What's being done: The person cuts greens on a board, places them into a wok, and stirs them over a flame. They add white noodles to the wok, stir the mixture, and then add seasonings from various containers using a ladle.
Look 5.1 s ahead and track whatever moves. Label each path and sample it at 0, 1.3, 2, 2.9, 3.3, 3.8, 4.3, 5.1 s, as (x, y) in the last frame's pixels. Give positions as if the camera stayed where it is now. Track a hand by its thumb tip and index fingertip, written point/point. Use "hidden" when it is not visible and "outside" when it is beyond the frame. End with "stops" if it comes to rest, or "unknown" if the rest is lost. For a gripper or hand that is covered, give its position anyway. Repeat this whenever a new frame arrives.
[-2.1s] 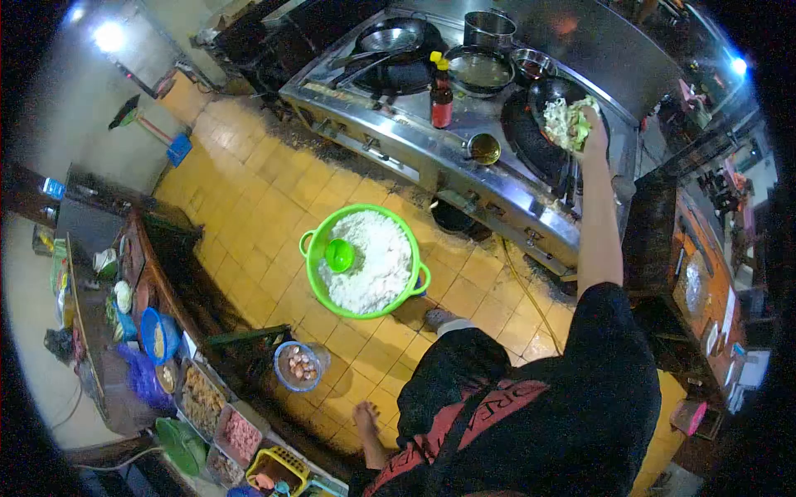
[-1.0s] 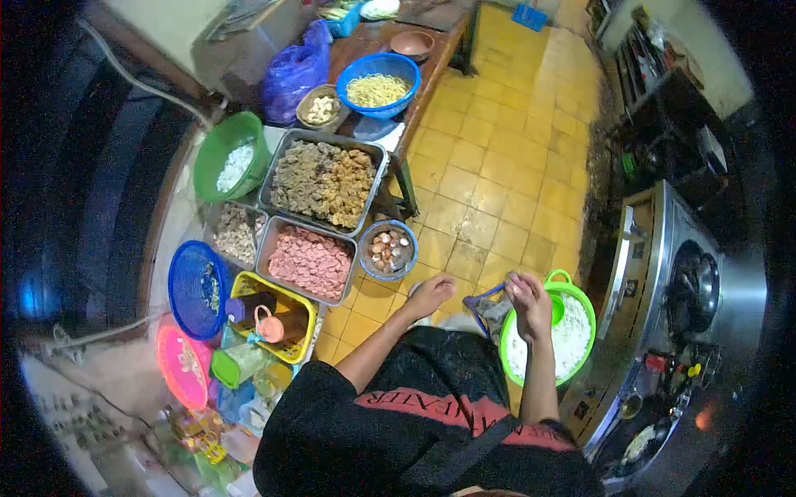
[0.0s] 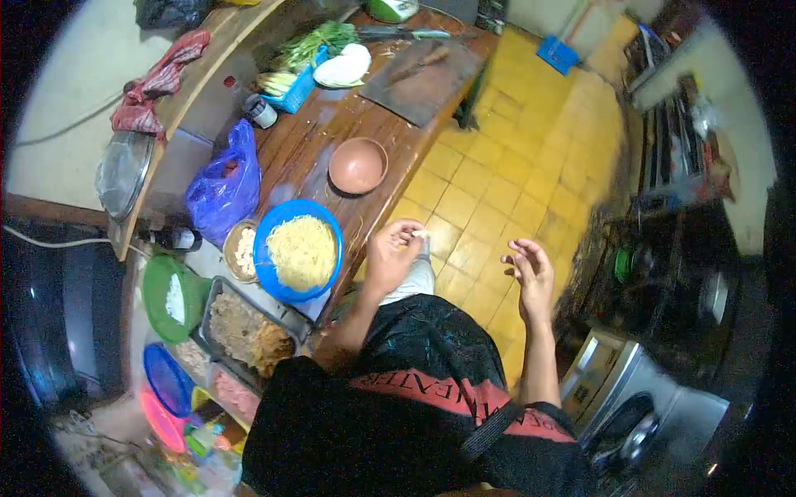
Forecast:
bunch of leafy greens: (311, 46) (348, 37) (345, 17) (406, 87) (402, 97) (400, 90) stops
left hand: (422, 237)/(422, 230) (311, 34)/(320, 33) (308, 23)/(315, 18) (404, 90)/(392, 96) (393, 104)/(384, 124) (388, 108)/(392, 109) (385, 107)/(388, 106) (393, 90)/(382, 112)
right hand: (518, 254)/(517, 242) (485, 47)/(483, 44) (439, 46)/(428, 39) (458, 48)/(456, 46) (448, 54)/(443, 51) (443, 57)/(435, 52) (449, 60)/(440, 53) (432, 55)/(422, 49)

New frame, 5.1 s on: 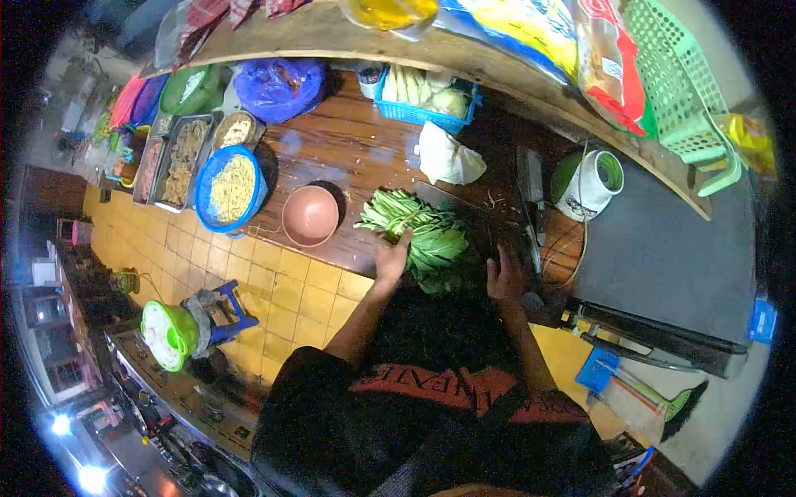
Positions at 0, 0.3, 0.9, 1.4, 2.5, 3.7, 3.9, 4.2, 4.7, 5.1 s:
bunch of leafy greens: (419, 234) (421, 232) (427, 209) (445, 237) (441, 241) stops
kitchen knife with wooden handle: hidden hidden hidden (544, 255) (506, 260) (488, 250) (482, 245) (479, 247) (480, 248) (484, 255)
left hand: (409, 230)/(382, 223) (418, 223)/(374, 215) (432, 209)/(421, 158) (474, 260)/(490, 222) (452, 236)/(458, 219) (443, 251)/(448, 231) (447, 242)/(450, 228) (446, 246)/(448, 234) stops
right hand: (494, 261)/(502, 246) (501, 278)/(511, 257) (503, 285)/(527, 272) (515, 291)/(531, 279) (483, 290)/(494, 277) (481, 289)/(485, 268) (479, 282)/(483, 265) (477, 281)/(483, 273) (479, 277)/(481, 261) (473, 286)/(482, 269)

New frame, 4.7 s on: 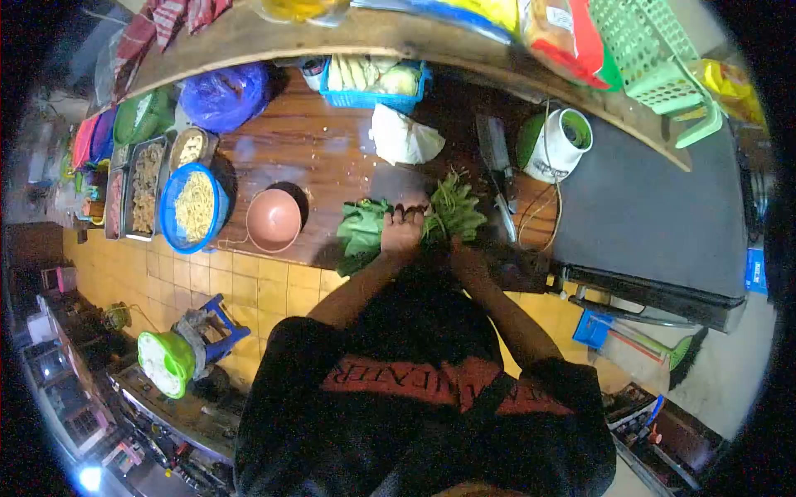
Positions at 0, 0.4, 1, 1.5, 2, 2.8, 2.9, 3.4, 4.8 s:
bunch of leafy greens: (405, 225) (407, 225) (393, 236) (391, 234) (389, 236) stops
bundle of cut green stems: hidden hidden (460, 212) (460, 212) (460, 212) (455, 213) (458, 213) (454, 222) (276, 311)
kitchen knife with wooden handle: (446, 227) (453, 233) (458, 235) (489, 245) (515, 175) stops
left hand: (416, 225)/(416, 214) (415, 228)/(415, 216) (414, 236)/(415, 220) (415, 250)/(398, 226) (407, 255)/(390, 228) (419, 254)/(406, 223) (418, 254)/(406, 221) (421, 252)/(410, 218) (247, 351)/(246, 343)
right hand: (454, 253)/(454, 238) (450, 263)/(457, 245) (448, 261)/(452, 245) (465, 267)/(468, 255) (495, 248)/(502, 229) (460, 244)/(430, 195) (464, 246)/(436, 195) (464, 248)/(442, 213) (237, 347)/(233, 330)

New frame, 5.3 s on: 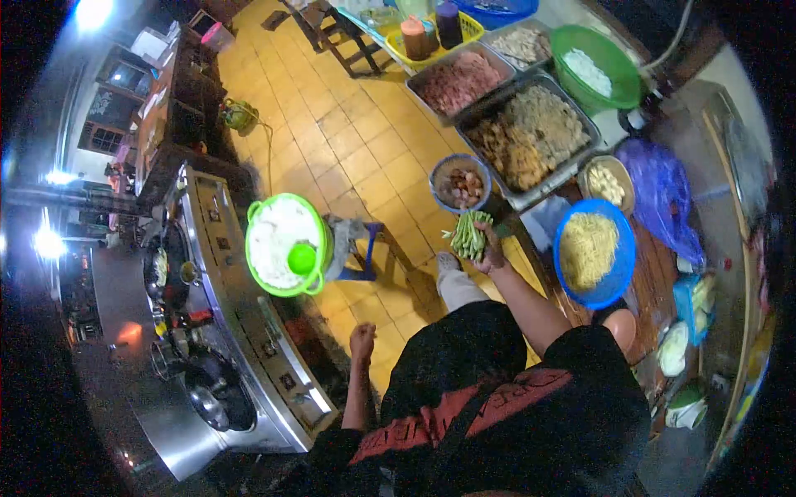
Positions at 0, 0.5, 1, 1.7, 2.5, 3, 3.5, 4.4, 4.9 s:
bundle of cut green stems: (469, 235) (458, 192) (460, 186) (460, 186) (460, 186) (460, 186) (460, 186) hidden hidden
large dark blue colander: (495, 9) (495, 9) (495, 9) outside (531, 103) (533, 249) (527, 373) (625, 340) (625, 340)
left hand: (374, 325)/(371, 326) (347, 334)/(347, 330) (402, 100)/(407, 105) (488, 9)/(501, 16) (442, 136)/(446, 125) (435, 272)/(437, 260) (462, 377)/(461, 367) (591, 394)/(574, 389) (607, 409)/(600, 413)
right hand: (478, 222)/(463, 221) (473, 177)/(461, 183) (475, 219)/(475, 222) (410, 342)/(406, 339) (535, 350)/(539, 349) (600, 368)/(597, 364) (632, 349)/(627, 343) (629, 425)/(639, 420) (620, 410)/(632, 391)

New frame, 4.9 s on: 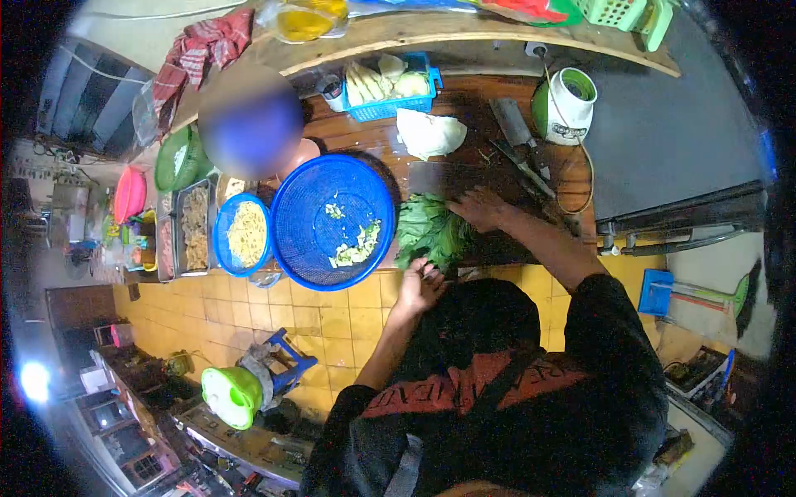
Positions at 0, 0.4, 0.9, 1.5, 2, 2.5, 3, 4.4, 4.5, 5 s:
bunch of leafy greens: (434, 229) (501, 187) (472, 203) (461, 212) stops
kitchen knife with wooden handle: (537, 196) (537, 196) (527, 194) (519, 200) (497, 204) (508, 212) (512, 214) (468, 203) (496, 217) (477, 221)
left hand: (425, 258)/(429, 267) (470, 236)/(464, 226) (473, 225)/(462, 182) (472, 218)/(468, 197) (475, 217)/(473, 206) (472, 214)/(469, 204) (467, 210)/(461, 200) (450, 228)/(446, 214) (452, 229)/(447, 212) (444, 230)/(434, 215)
right hand: (477, 225)/(450, 205) (495, 232)/(516, 196) (521, 220)/(522, 204) (524, 225)/(535, 206) (515, 242)/(512, 229) (516, 244)/(517, 224) (527, 238)/(532, 233) (501, 223)/(489, 220) (512, 247)/(505, 233) (507, 249)/(507, 235)

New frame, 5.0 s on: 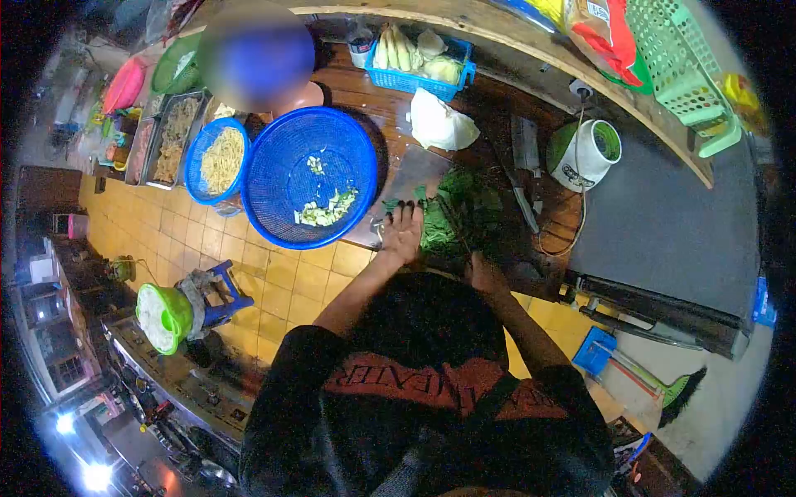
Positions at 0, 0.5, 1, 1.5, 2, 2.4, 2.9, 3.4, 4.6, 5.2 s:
kitchen knife with wooden handle: (454, 226) (465, 245) (460, 242) (455, 238) (459, 243) (453, 238) (445, 232) (438, 226) hidden (443, 249)
left hand: (419, 224)/(414, 205) (429, 243)/(414, 204) (416, 237)/(392, 215) (419, 243)/(406, 214) (418, 241)/(405, 216) (418, 243)/(400, 219) (414, 245)/(397, 219) (409, 239)/(395, 212) (412, 240)/(390, 218) (403, 250)/(384, 230)
right hand: (472, 264)/(478, 250) (466, 270)/(473, 262) (475, 282)/(482, 263) (455, 265)/(465, 250) (461, 273)/(465, 260) (468, 276)/(471, 261) (450, 269)/(459, 257) (452, 257)/(456, 247) (474, 287)/(482, 272) (460, 280)/(469, 269)

